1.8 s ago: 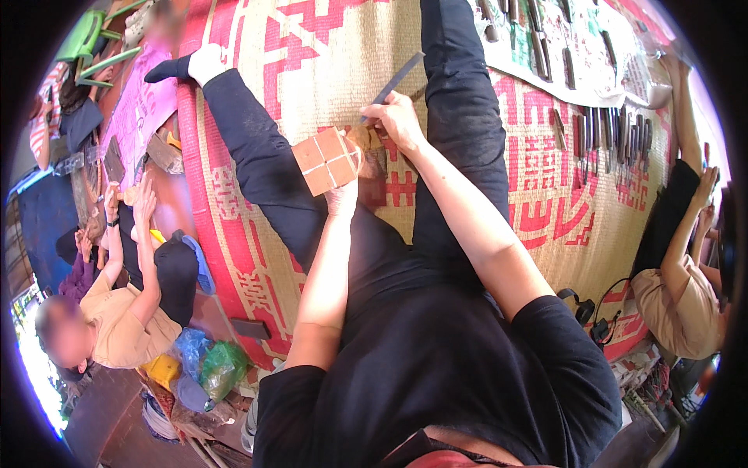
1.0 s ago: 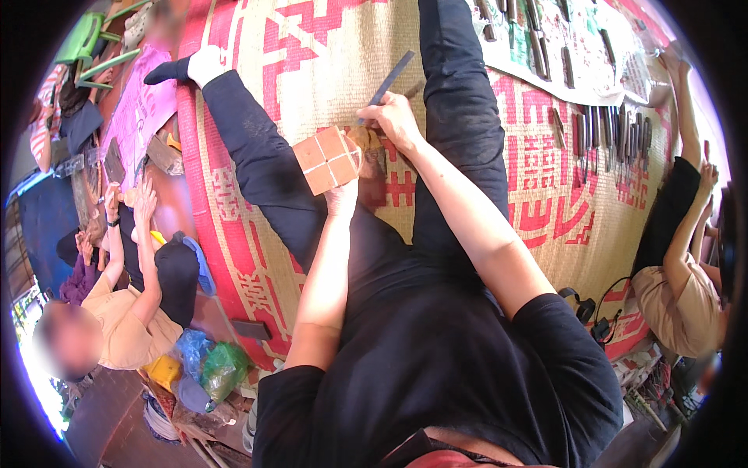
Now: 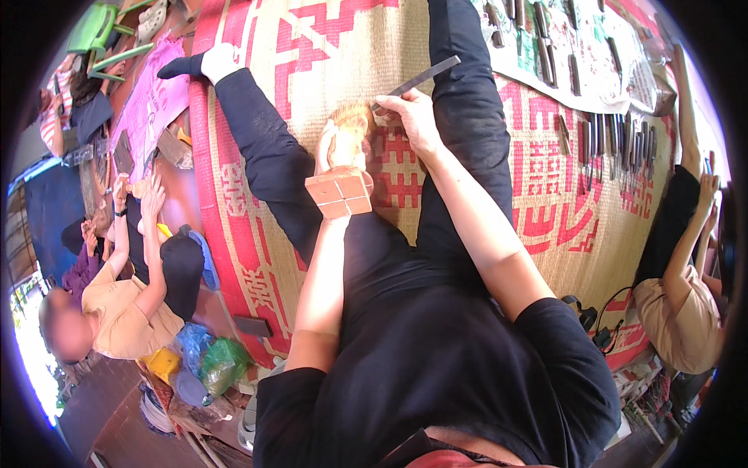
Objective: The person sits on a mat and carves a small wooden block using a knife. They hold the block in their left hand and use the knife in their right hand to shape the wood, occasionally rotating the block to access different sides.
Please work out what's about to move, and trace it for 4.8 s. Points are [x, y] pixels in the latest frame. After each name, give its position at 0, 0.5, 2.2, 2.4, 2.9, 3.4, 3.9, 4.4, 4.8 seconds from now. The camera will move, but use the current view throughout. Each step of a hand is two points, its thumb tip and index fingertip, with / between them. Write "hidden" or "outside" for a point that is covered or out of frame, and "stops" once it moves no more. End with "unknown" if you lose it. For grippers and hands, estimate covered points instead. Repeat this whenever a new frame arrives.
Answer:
carved wooden figurine with square base: [346, 158] [350, 161] [382, 171] [380, 171] [382, 170] [376, 168] stops
flat steel carving knife: [415, 82] [408, 87] [419, 80] [418, 79] [443, 97] [443, 102] [437, 100] [436, 93] [431, 91]
left hand: [351, 154]/[334, 129] [366, 157]/[337, 137] [384, 163]/[370, 140] [382, 163]/[368, 140] [382, 164]/[372, 141] [383, 160]/[368, 137] [378, 161]/[367, 137] [377, 159]/[368, 139] [375, 154]/[368, 140]
right hand: [382, 98]/[383, 101] [375, 111]/[375, 110] [389, 114]/[394, 111] [390, 112]/[395, 109] [399, 111]/[407, 108] [400, 116]/[404, 115] stops

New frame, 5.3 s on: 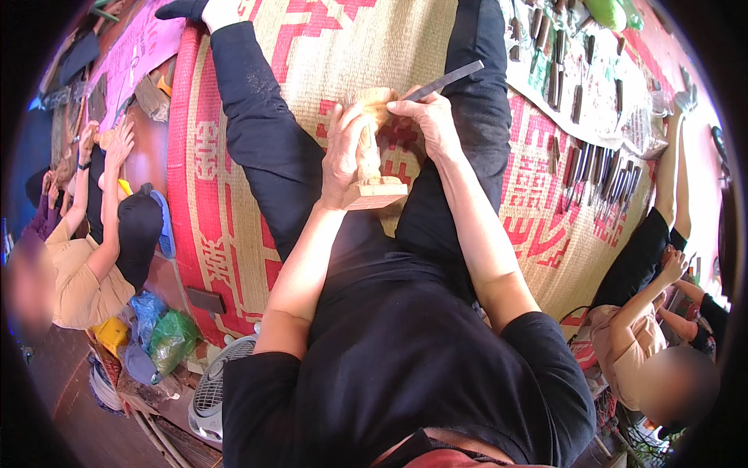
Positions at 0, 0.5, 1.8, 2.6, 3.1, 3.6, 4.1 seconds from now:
carved wooden figurine with square base: [370, 150] [367, 148] [372, 148] [353, 132] [336, 120] [332, 120] [325, 123]
flat steel carving knife: [438, 84] [429, 81] [437, 70] [433, 72] [432, 84] [429, 84] [421, 95]
left hand: [376, 144]/[368, 117] [385, 147]/[363, 115] [378, 150]/[365, 121] [373, 141]/[345, 104] [314, 110]/[313, 106] [303, 111]/[314, 101] [294, 114]/[306, 104]
right hand: [394, 106]/[401, 104] [392, 98]/[398, 99] [391, 95]/[396, 93] [394, 92]/[393, 86] [391, 102]/[391, 99] [386, 107]/[389, 108] [389, 106]/[389, 108]

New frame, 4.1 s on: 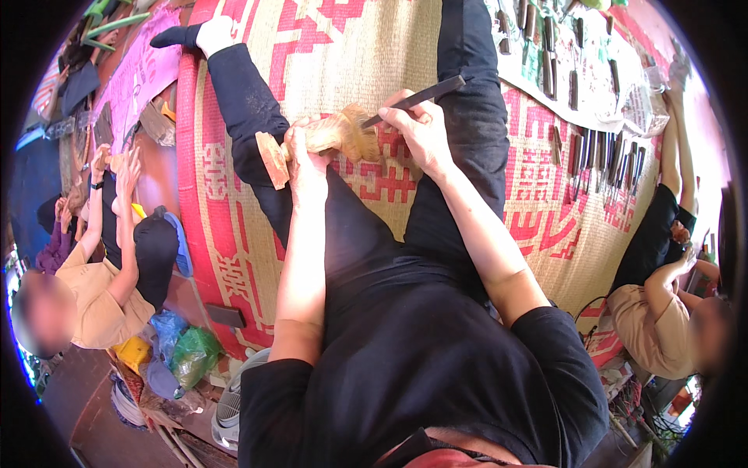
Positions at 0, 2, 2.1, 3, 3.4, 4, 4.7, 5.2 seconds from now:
carved wooden figurine with square base: [326, 136] [331, 133] [330, 133] [334, 137] [335, 139] [338, 140] [331, 150] [337, 147]
left hand: [295, 131]/[306, 120] [307, 130]/[308, 120] [306, 130]/[308, 120] [312, 133]/[311, 123] [318, 134]/[314, 124] [325, 135]/[322, 125] [314, 138]/[322, 126] [313, 141]/[318, 128]

